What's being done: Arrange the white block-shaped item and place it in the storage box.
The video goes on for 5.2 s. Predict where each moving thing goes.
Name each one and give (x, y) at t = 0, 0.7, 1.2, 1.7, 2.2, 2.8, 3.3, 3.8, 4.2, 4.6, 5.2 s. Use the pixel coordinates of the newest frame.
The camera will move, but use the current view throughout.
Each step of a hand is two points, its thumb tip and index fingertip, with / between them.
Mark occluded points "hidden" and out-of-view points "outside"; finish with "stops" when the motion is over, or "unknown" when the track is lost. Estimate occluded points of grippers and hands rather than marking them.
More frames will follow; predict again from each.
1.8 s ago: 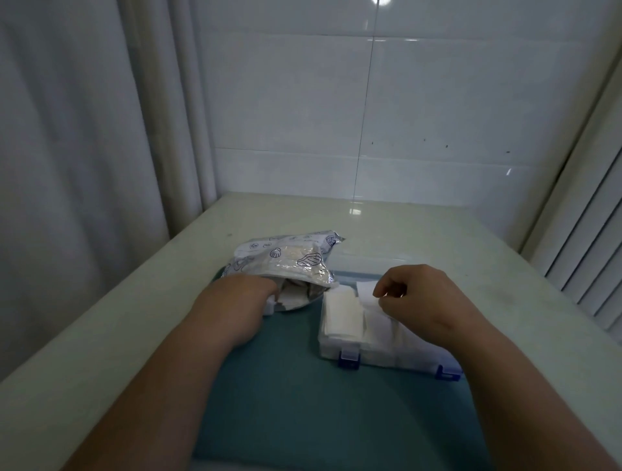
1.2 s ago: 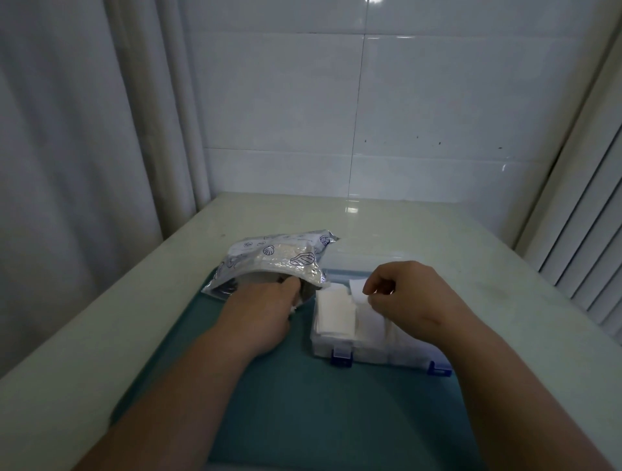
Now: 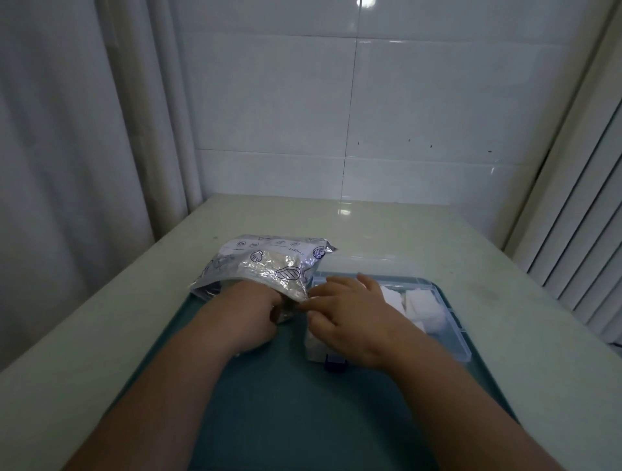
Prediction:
stack of white cotton pads: hidden (251, 300) (304, 283) (337, 271) (328, 271) (333, 262) (342, 255) (338, 268) (337, 266) (337, 260) (309, 282)
left hand: (271, 315)/(276, 320) (264, 304)/(269, 294) (319, 283)/(308, 269) (307, 271)/(313, 245) (326, 263)/(317, 238) (307, 257)/(312, 243) (316, 264)/(315, 249) (326, 268)/(320, 251) (315, 263)/(324, 243) (311, 228)/(325, 239) (327, 273)/(327, 240)
right hand: (308, 306)/(291, 304) (331, 297)/(313, 297) (336, 271)/(339, 268) (365, 258)/(358, 247) (344, 259)/(348, 257) (351, 265)/(354, 252) (367, 248)/(361, 235) (349, 263)/(355, 249) (348, 264)/(355, 243) (341, 269)/(347, 248) (319, 291)/(340, 235)

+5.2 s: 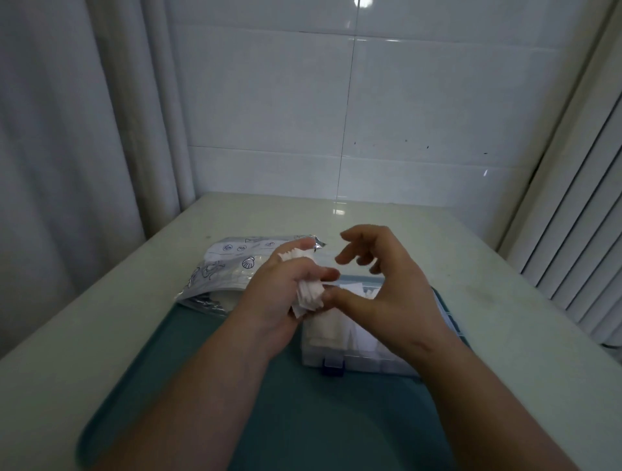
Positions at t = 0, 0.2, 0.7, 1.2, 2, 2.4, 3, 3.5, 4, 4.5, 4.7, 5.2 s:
stack of white cotton pads: (305, 285) (313, 285) (313, 285) (307, 285) (311, 289) (322, 296) (329, 301) (331, 294) (322, 292) (303, 284) (317, 272) (349, 271)
left hand: (324, 275)/(324, 241) (339, 266)/(338, 240) (322, 240)/(333, 235) (323, 256)/(321, 242) (338, 265)/(333, 245) (350, 279)/(346, 252) (348, 293)/(348, 256) (349, 291)/(357, 258) (329, 288)/(342, 243) (318, 248)/(324, 237) (286, 223)/(321, 224) (342, 271)/(323, 243)
right hand: (316, 294)/(338, 236) (303, 317)/(325, 220) (321, 275)/(335, 251) (361, 257)/(367, 235) (311, 311)/(329, 229) (319, 318)/(321, 223) (309, 334)/(315, 226) (310, 329)/(321, 222) (309, 328)/(328, 217) (334, 281)/(328, 267) (306, 290)/(325, 252) (355, 260)/(372, 254)

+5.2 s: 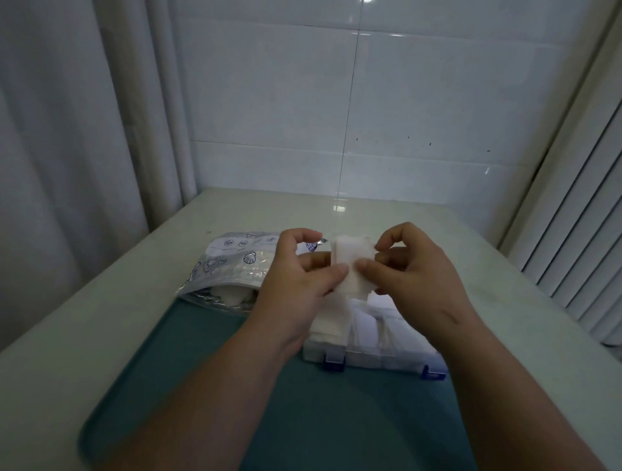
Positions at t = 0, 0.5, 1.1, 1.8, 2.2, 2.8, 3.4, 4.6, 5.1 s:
silver foil pouch: (245, 264) (245, 264) (245, 264) (245, 264) (245, 264) (245, 264) (245, 264) (258, 259) (255, 238)
stack of white cotton pads: (352, 266) (406, 292) (452, 330) (448, 344) (443, 347) (442, 352) (442, 336) stops
left hand: (345, 266)/(326, 238) (388, 283)/(386, 276) (430, 306)/(428, 305) (427, 334)/(424, 317) (424, 341)/(432, 324) (422, 338)/(421, 321) (401, 289)/(407, 279) (205, 250)/(199, 251) (216, 238)/(221, 241)
right hand: (358, 256)/(376, 249) (407, 282)/(410, 281) (448, 317)/(445, 305) (442, 344)/(441, 318) (435, 349)/(435, 319) (437, 351)/(436, 321) (429, 304)/(426, 299) (303, 268)/(300, 272) (286, 248)/(297, 247)

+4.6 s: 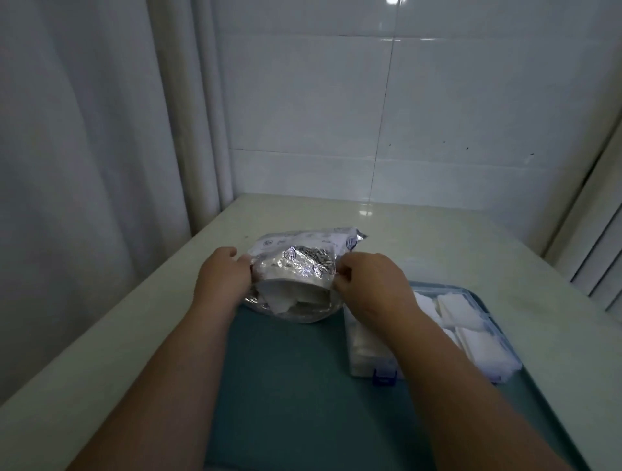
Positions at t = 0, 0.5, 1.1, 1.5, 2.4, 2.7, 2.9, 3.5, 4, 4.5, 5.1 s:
silver foil pouch: (296, 264) (296, 244) (290, 240) (293, 261) (290, 266) stops
clear plastic storage box with blue latches: (442, 332) (442, 332) (442, 332) (442, 332) (442, 332) (442, 332) (442, 332) (447, 324) (424, 343) stops
thick stack of white cotton pads: hidden hidden (319, 367) (319, 367) (322, 370) (313, 371) (308, 372) (306, 371) (328, 363) stops
small bunch of white cotton pads: hidden hidden (334, 335) (334, 335) (334, 335) (334, 351) (332, 349) (334, 336) (364, 280) (393, 278) (459, 295)
single white cotton pad: hidden hidden hidden hidden hidden hidden hidden hidden (325, 334) (328, 337) (349, 298)
left hand: (246, 254)/(240, 254) (258, 243)/(263, 246) (245, 262)/(234, 236) (248, 268)/(253, 264) (301, 373)/(322, 347) (293, 367)/(312, 354) (288, 369)/(306, 356) (284, 362)/(302, 352) (301, 319)/(316, 323) (319, 322)/(324, 323) (342, 293)/(339, 296)
right hand: (341, 274)/(338, 278) (327, 254)/(336, 253) (341, 255)/(347, 247) (343, 266)/(329, 263) (323, 317)/(333, 310) (324, 328)/(339, 330) (321, 329)/(334, 318) (331, 331)/(357, 335) (360, 271)/(371, 272) (389, 270)/(399, 243) (468, 283)/(471, 277)

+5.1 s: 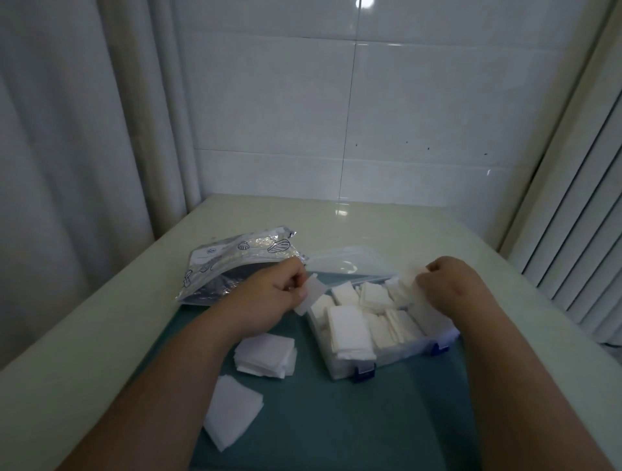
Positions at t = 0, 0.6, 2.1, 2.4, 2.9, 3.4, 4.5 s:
small bunch of white cotton pads: (416, 286) (413, 294) (342, 262) (346, 260) (337, 258) (347, 251) (346, 252)
left hand: (304, 289)/(300, 292) (303, 285)/(298, 289) (322, 258)/(335, 253) (330, 272)/(339, 253) (323, 267)/(323, 245) (317, 268)/(318, 250) (321, 265)/(327, 255)
right hand: (424, 275)/(427, 269) (420, 275)/(422, 278) (350, 261)/(348, 252) (353, 258)/(353, 248) (345, 267)/(348, 261) (358, 264)/(352, 251) (352, 263)/(346, 252)

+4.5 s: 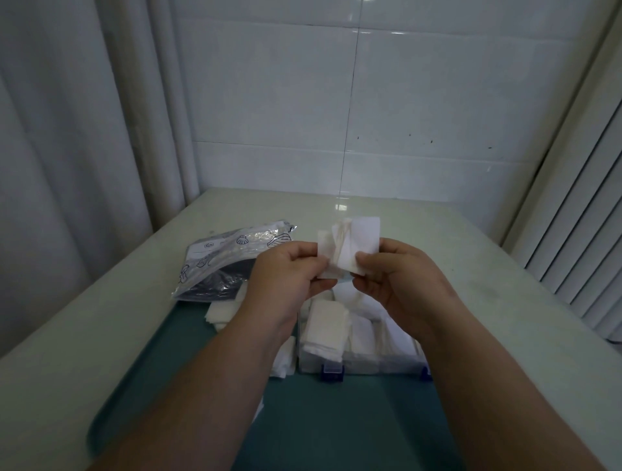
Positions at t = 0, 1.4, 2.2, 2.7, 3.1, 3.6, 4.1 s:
small bunch of white cotton pads: (350, 247) (339, 243) (326, 263) (321, 286) (320, 291) (328, 288) hidden
left hand: (324, 260)/(330, 250) (322, 248)/(322, 244) (312, 266)/(307, 257) (314, 283)/(315, 273) (306, 285)/(313, 273) (309, 280)/(320, 278) (330, 324)/(326, 298)
right hand: (356, 258)/(350, 247) (362, 244)/(359, 248) (335, 263)/(337, 263) (326, 285)/(323, 287) (323, 292)/(319, 282) (347, 280)/(329, 277) (326, 327)/(334, 312)

